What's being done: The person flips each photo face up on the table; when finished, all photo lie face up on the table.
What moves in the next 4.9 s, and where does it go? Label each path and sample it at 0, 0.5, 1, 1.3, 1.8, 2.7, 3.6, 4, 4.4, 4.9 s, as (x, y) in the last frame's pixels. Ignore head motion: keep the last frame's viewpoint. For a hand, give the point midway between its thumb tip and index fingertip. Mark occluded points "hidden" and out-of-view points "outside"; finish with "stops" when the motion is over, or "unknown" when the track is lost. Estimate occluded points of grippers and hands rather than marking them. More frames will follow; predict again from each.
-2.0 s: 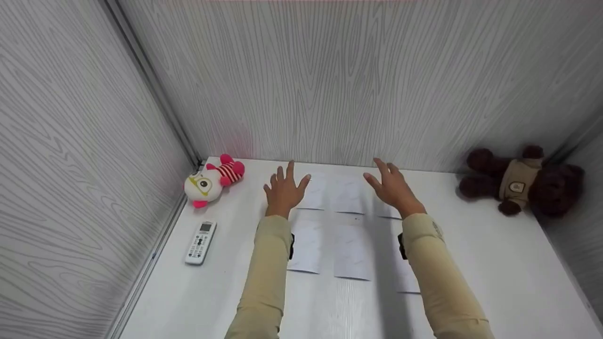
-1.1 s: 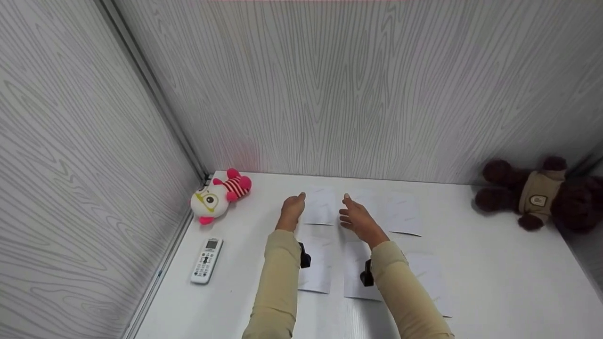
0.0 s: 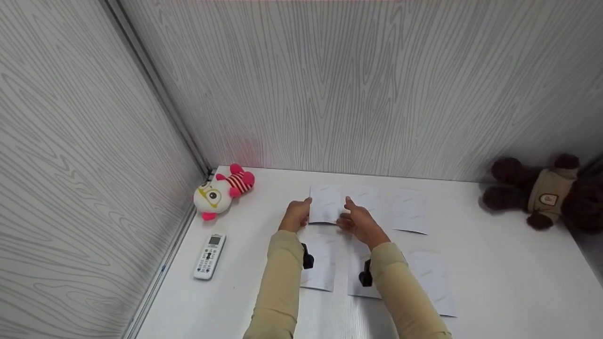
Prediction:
family photo print: (326, 203) (324, 203) (321, 197) (330, 198) (333, 207) (331, 198) (326, 203) (332, 210) (338, 201) (341, 194)
left hand: (305, 200) (307, 206) (305, 196) (310, 199) (307, 202) (313, 193) (308, 189) (314, 192) (320, 194) (324, 197)
right hand: (342, 198) (340, 199) (345, 193) (348, 192) (344, 195) (342, 192) (339, 194) (337, 195) (348, 188) (352, 187)

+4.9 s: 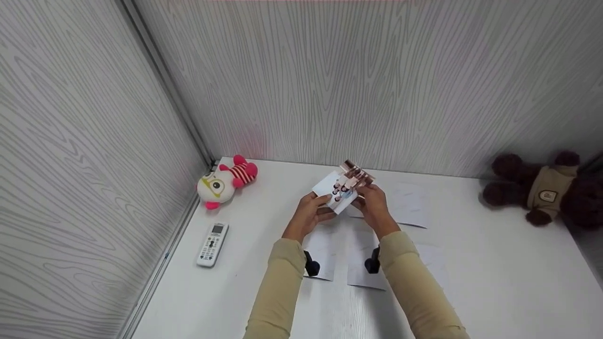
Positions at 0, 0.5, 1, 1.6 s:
left hand: (326, 189) (317, 185) (314, 183) (326, 189)

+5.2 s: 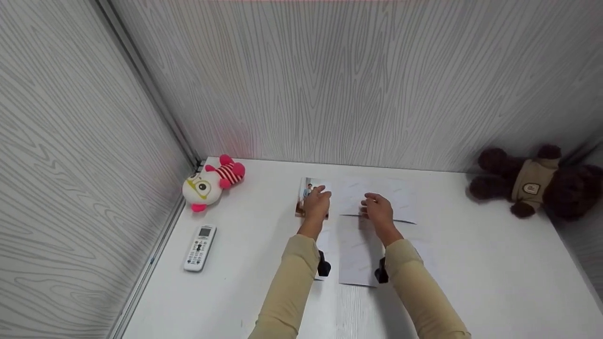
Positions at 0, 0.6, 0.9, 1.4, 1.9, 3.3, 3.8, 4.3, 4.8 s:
left hand: (323, 184) (335, 189) (336, 192) (338, 193) (341, 205) (335, 195) (341, 200) (339, 193) (341, 193)
right hand: (363, 193) (374, 195) (373, 197) (371, 200) (372, 201) (377, 196) (373, 197) stops

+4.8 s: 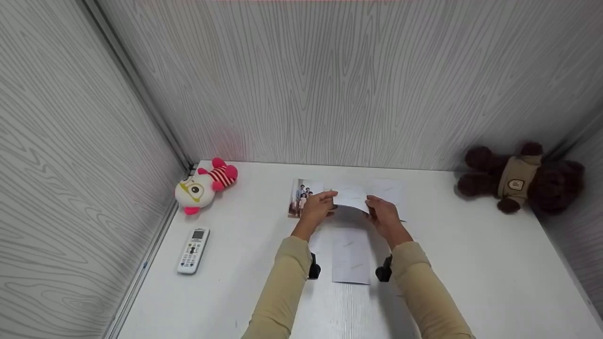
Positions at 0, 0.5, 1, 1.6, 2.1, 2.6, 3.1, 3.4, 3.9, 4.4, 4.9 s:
right hand: (363, 194) (361, 190) (363, 185) (362, 186) (370, 183) (372, 184) (370, 183) (366, 186) (364, 189) stops

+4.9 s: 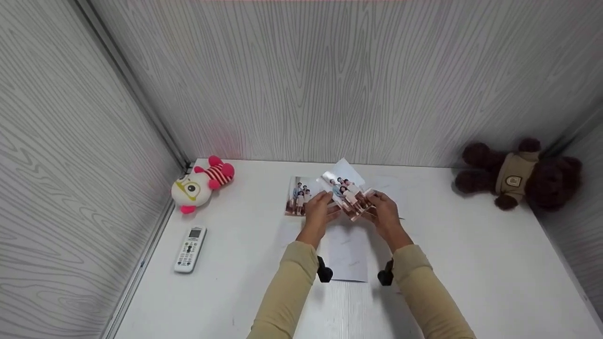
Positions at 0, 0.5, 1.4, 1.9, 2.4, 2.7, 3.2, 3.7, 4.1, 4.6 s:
left hand: (326, 187) (331, 188) (328, 200) (328, 202) (325, 198) (326, 196) (346, 189) (369, 192) (370, 193) (376, 198)
right hand: (364, 188) (359, 192) (360, 202) (358, 200) (358, 200) (364, 196) (390, 189) (406, 194) (409, 196) (403, 204)

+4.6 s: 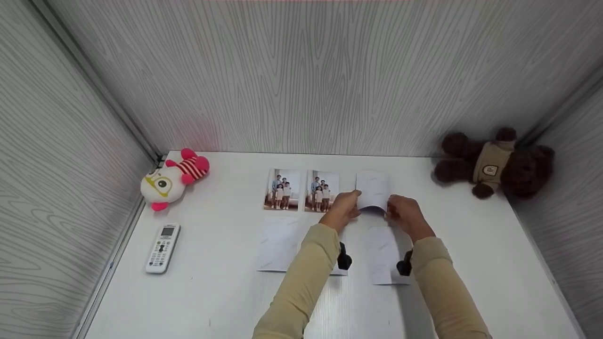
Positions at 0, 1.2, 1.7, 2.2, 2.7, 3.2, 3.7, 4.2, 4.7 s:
close-up portrait photo print: (372, 190) (364, 186) (368, 191) (366, 190) (363, 190) (361, 187) (360, 197) (369, 192) (367, 188)
left hand: (356, 190) (349, 187) (344, 184) (347, 183) (349, 183) (342, 178) (344, 180) (351, 185) (349, 191)
right hand: (383, 196) (377, 183) (382, 181) (379, 181) (373, 182) (373, 182) (370, 182) (378, 179) (380, 177)

